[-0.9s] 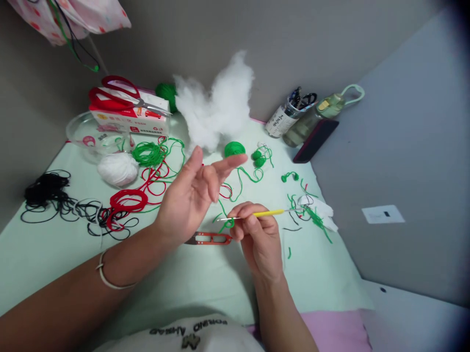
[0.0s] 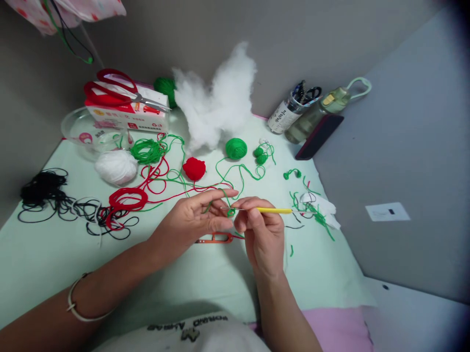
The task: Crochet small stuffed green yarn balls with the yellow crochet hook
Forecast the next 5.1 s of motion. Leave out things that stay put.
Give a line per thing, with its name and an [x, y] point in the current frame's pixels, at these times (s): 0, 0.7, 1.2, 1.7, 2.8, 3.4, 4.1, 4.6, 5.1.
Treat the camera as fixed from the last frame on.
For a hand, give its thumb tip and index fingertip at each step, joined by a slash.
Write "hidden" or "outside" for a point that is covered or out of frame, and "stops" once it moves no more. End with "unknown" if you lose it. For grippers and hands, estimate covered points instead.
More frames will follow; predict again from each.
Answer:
yellow crochet hook: [272, 210] [282, 230] [290, 214] [286, 216] [280, 222] [290, 214] [245, 253] [268, 231] [275, 217]
left hand: [234, 217]/[238, 194] [233, 207]/[238, 194] [231, 207]/[237, 192] [229, 208]/[235, 193] [231, 211]/[235, 198] [231, 209]/[238, 201] [232, 212]/[236, 200] [233, 211]/[236, 195] [231, 208]/[233, 192]
right hand: [250, 207]/[243, 208] [252, 217]/[245, 209] [260, 209]/[250, 209] [258, 214]/[245, 213] [251, 214]/[242, 214] [258, 211]/[247, 207] [237, 223]/[226, 215] [239, 216]/[229, 210] [248, 209]/[239, 207]

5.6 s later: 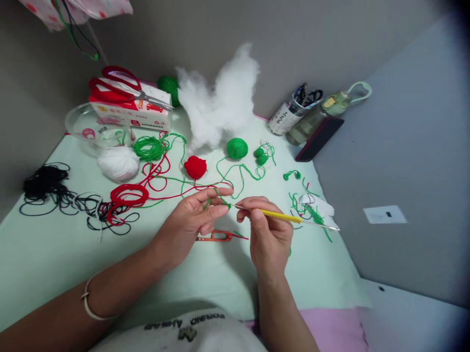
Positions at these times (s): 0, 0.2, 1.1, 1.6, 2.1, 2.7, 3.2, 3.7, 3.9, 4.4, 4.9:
yellow crochet hook: [279, 216] [279, 215] [267, 241] [282, 215] [287, 218] [284, 211] [281, 236] [276, 215] [286, 215] [277, 223] [258, 252]
left hand: [231, 204]/[233, 192] [229, 205]/[230, 192] [232, 207]/[232, 191] [229, 203]/[227, 183] [232, 205]/[235, 192] [232, 209]/[237, 192] [230, 206]/[230, 188] [234, 208]/[237, 197] [232, 206]/[233, 196] [235, 211]/[236, 194] [232, 209]/[231, 191]
right hand: [253, 209]/[244, 207] [255, 208]/[245, 207] [241, 218]/[232, 212] [255, 211]/[243, 210] [256, 212]/[246, 209] [260, 207]/[249, 207] [248, 222]/[238, 211] [255, 209]/[243, 208] [261, 209]/[249, 208] [253, 211]/[242, 208] [239, 224]/[229, 213]

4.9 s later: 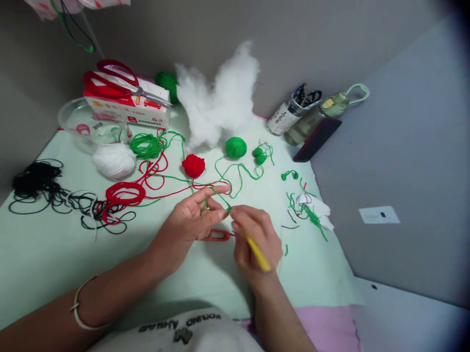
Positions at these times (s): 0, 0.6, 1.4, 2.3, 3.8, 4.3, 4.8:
yellow crochet hook: [256, 252] [276, 219] [274, 212] [285, 213] [278, 211] [276, 210] [266, 243]
left hand: [230, 208]/[230, 190] [233, 209]/[235, 197] [229, 205]/[234, 197] [229, 205]/[229, 194] [232, 213]/[223, 179] stops
right hand: [237, 224]/[227, 213] [245, 213]/[234, 208] [251, 206]/[242, 205] [262, 207]/[250, 205] [257, 208]/[245, 211] [255, 207]/[244, 208] [238, 224]/[228, 217]

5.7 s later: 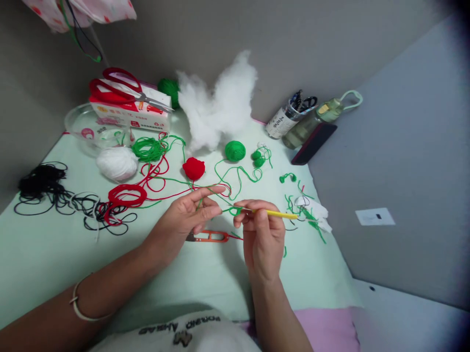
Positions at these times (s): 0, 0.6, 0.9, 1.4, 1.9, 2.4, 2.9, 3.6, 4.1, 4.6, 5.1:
yellow crochet hook: [278, 214] [296, 221] [296, 216] [296, 216] [270, 222] [269, 223] [257, 230] [255, 220] [261, 216] [260, 221] [260, 223]
small green crochet piece: [236, 210] [252, 229] [253, 219] [250, 214] [237, 210] [232, 209] [229, 209] [228, 210] [233, 211] stops
left hand: [226, 206]/[227, 190] [239, 192]/[228, 210] [171, 111]/[201, 138] [242, 204]/[247, 203] [241, 213]/[241, 189] [231, 201]/[230, 189] [226, 208]/[230, 193] [230, 207]/[233, 194] [228, 204]/[234, 193] [233, 207]/[231, 190] [235, 209]/[229, 194]
right hand: [259, 207]/[249, 208] [279, 217]/[267, 219] [280, 212]/[267, 214] [274, 209]/[261, 210] [242, 212]/[244, 210] [240, 211]/[240, 211] [234, 213]/[232, 212] [229, 211]/[232, 210] [236, 210]/[241, 210] [233, 210]/[238, 209] [233, 209]/[237, 209]

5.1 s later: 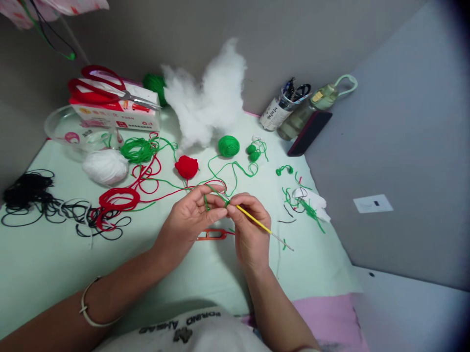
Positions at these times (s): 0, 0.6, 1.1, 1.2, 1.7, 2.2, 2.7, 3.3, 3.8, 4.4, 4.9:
yellow crochet hook: [254, 219] [261, 208] [269, 204] [274, 202] [283, 218] [247, 244] [269, 203] [270, 210] [276, 215] [262, 232] [266, 218]
right hand: [226, 206]/[231, 206] [244, 202]/[236, 200] [249, 203]/[239, 204] [254, 202]/[242, 205] [249, 212]/[237, 208] [234, 215]/[224, 206] [247, 202]/[237, 201] [247, 206]/[237, 203] [245, 208]/[235, 203] [235, 215]/[223, 208] [239, 209]/[228, 204]

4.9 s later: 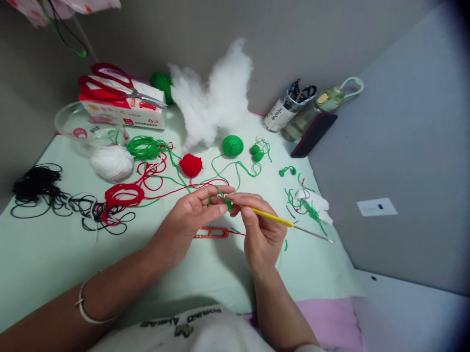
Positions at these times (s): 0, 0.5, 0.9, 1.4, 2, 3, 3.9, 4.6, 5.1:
yellow crochet hook: [270, 216] [270, 213] [273, 215] [275, 208] [287, 215] [278, 205] [242, 244] [280, 218] [269, 219]
loose coil of green yarn: [143, 148] [143, 148] [143, 148] [143, 148] [145, 147] [147, 148] [155, 156] [156, 156] [162, 161]
right hand: [243, 207]/[234, 202] [247, 204]/[237, 201] [248, 204]/[241, 201] [249, 203]/[240, 201] [254, 208]/[242, 204] [253, 204]/[241, 204] [233, 215]/[224, 205] [248, 212]/[236, 207] [244, 209]/[234, 205]

